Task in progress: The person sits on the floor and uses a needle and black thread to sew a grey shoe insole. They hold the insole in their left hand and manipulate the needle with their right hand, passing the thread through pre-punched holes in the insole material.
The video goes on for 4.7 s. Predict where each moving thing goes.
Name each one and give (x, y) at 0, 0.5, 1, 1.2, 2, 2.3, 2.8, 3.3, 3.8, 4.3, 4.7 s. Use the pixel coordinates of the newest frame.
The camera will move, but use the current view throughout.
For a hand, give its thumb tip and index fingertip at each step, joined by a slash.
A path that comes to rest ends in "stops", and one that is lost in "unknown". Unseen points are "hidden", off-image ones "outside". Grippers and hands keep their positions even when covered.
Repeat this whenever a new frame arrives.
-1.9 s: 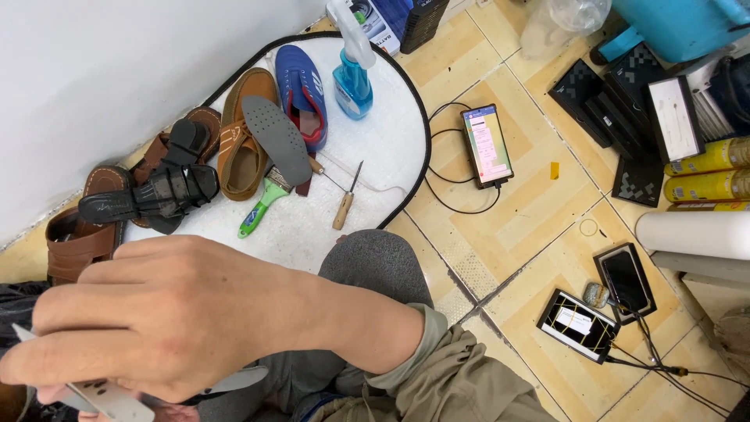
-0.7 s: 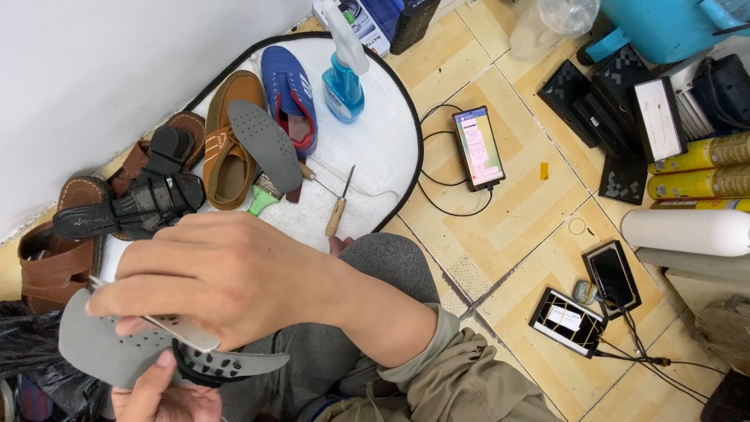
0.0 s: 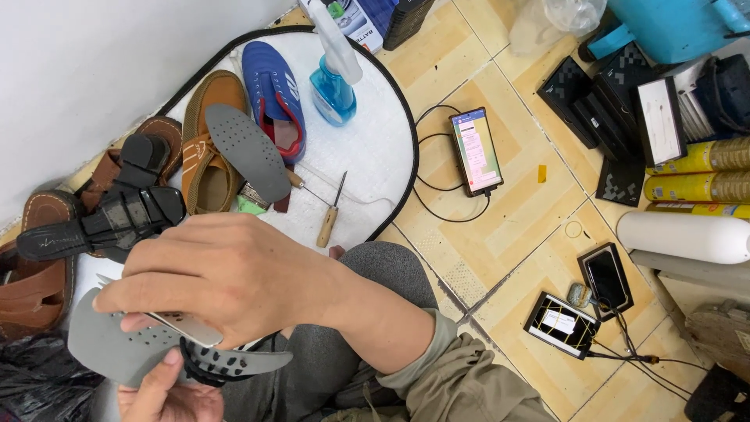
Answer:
grey perforated insole with black lace: (162, 348) (162, 346) (163, 349) (165, 349) (170, 348) (139, 334) (76, 376) (75, 376) (88, 372) (68, 381) (78, 377)
metal tweezers: (162, 316) (160, 311) (159, 310) (158, 309) (159, 306) (224, 291) (202, 404) (199, 411) (186, 421) (198, 409) (194, 413)
left hand: (174, 363)/(144, 308) (176, 363)/(142, 306) (175, 366)/(147, 314) (176, 364)/(153, 315) (182, 364)/(160, 311) (171, 350)/(147, 315) (103, 396)/(120, 371) (109, 402)/(106, 421) (117, 397)/(116, 417) (105, 410)/outside (111, 406)/outside
right hand: (142, 306)/(109, 301) (131, 306)/(110, 299) (147, 300)/(116, 299) (144, 302)/(115, 299) (132, 302)/(116, 294) (181, 320)/(158, 307) outside/(162, 409) (190, 419)/(158, 420) outside (181, 420)/(172, 407) outside/(163, 409)

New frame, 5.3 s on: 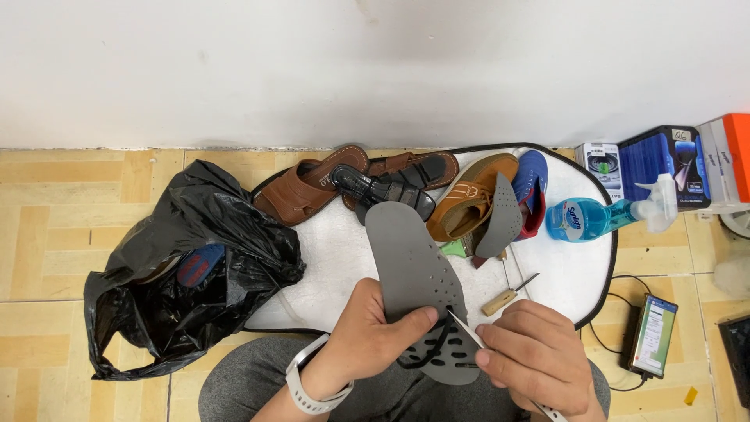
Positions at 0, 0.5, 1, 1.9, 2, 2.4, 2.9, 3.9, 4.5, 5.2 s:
grey perforated insole with black lace: (420, 287) (418, 287) (418, 286) (418, 285) (417, 285) (419, 285) (418, 286) (330, 280) (323, 269) (388, 266)
metal tweezers: (510, 369) (507, 369) (509, 369) (503, 371) (504, 371) (511, 367) (502, 371) (512, 370) (488, 329) (542, 354)
left hand: (429, 318)/(426, 328) (427, 318)/(423, 328) (427, 317)/(427, 324) (427, 315)/(421, 325) (427, 316)/(424, 324) (428, 316)/(423, 328) (428, 315)/(418, 326) (342, 309)/(339, 266) (332, 303)/(334, 247) (399, 293)/(411, 281)
right hand: (484, 372)/(474, 354) (480, 371)/(473, 352) (480, 369)/(473, 350) (474, 371)/(467, 354) (475, 370)/(470, 353) (476, 361)/(470, 345) (472, 372)/(465, 355) (487, 337)/(494, 336) (493, 344)/(494, 338) (505, 340)/(496, 323)

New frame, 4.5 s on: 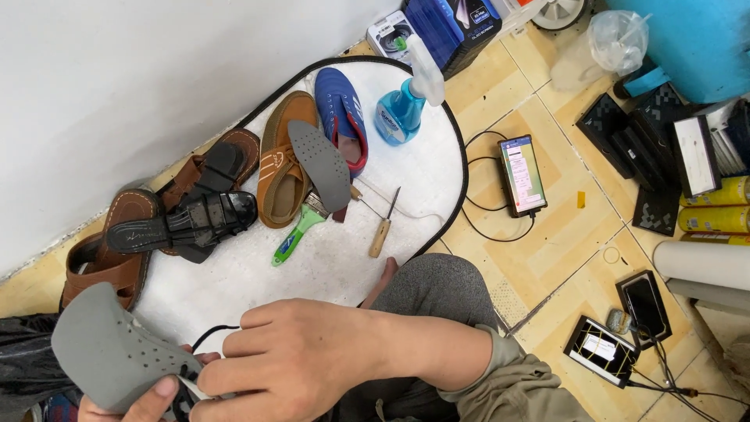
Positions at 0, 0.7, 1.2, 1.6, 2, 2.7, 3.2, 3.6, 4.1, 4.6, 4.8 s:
grey perforated insole with black lace: (135, 361) (116, 363) (120, 378) (124, 380) (122, 379) (130, 376) (130, 374) (128, 376) (134, 377) stops
metal tweezers: (199, 393) (247, 394) (239, 421) outside outside outside outside outside outside (248, 420) outside
left hand: (167, 385)/(142, 326) (149, 380)/(157, 356) (150, 395)/(158, 415) (147, 401)/(154, 416) (147, 401)/(152, 420) (152, 394)/(157, 407) (150, 400)/(163, 396) (150, 402)/(162, 403) (155, 403)/(166, 405) (158, 405)/(165, 406) (154, 403)/(157, 413)
right hand: (218, 401)/(208, 399) (206, 403)/(191, 390) (211, 420)/(194, 419) outside/(202, 419) outside/(205, 421) (221, 421)/outside outside outside/(202, 420) outside/(204, 420) (218, 417)/(202, 415) outside

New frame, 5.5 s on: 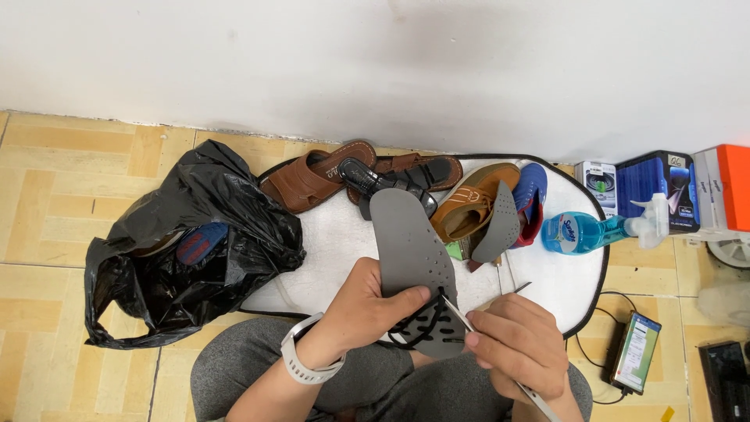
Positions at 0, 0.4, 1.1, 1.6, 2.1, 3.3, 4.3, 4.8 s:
left hand: (421, 297)/(421, 302) (425, 302)/(440, 286) (422, 304)/(439, 287) (423, 304)/(440, 290) stops
right hand: (474, 349)/(466, 338) (475, 344)/(467, 332) (461, 342)/(457, 334) (462, 335)/(459, 330) (461, 339)/(460, 331) (462, 345)/(457, 334) (465, 345)/(461, 336) (474, 336)/(465, 331)

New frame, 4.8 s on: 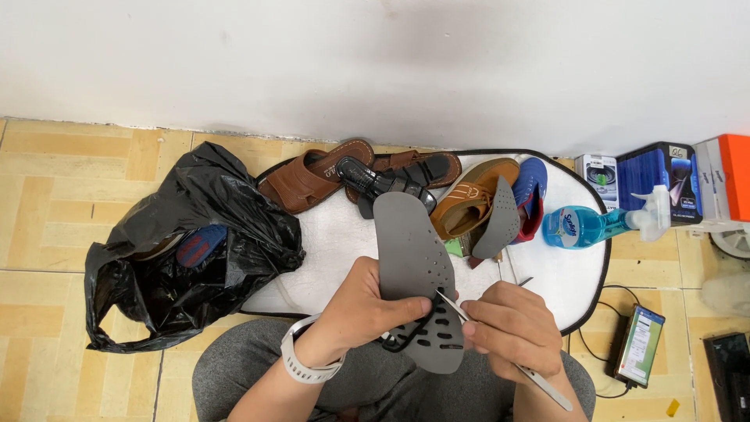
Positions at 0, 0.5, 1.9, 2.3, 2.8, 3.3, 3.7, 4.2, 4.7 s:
metal tweezers: (504, 351) (515, 335) (505, 349) (503, 351) (498, 361) (503, 356) (500, 360) (502, 359) (512, 335)
right hand: (472, 334)/(464, 329) (485, 334)/(474, 322) (475, 337)/(464, 330) (470, 333)/(465, 328) (463, 347)/(459, 337) (468, 338)/(465, 332) (465, 344)/(463, 336) (466, 341)/(463, 334) (483, 326)/(473, 323)

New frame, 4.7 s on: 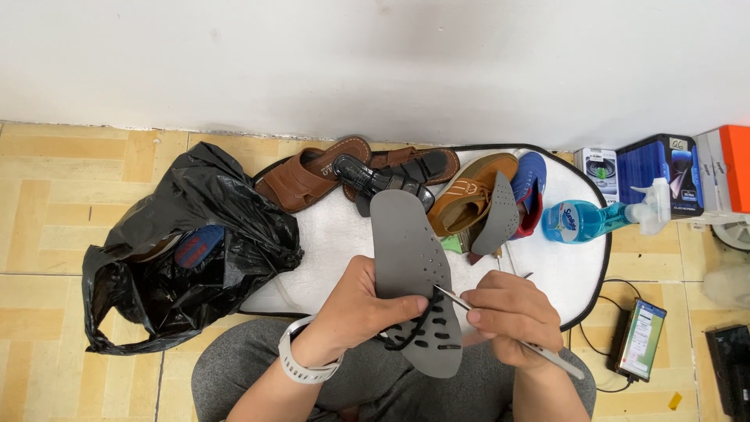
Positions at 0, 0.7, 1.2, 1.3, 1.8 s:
metal tweezers: (509, 332) (509, 344) (503, 357) (505, 360) (511, 354)
right hand: (479, 323)/(469, 320) (478, 334)/(467, 330) (470, 345)/(461, 337) (470, 347)/(463, 338) (479, 345)/(467, 335)

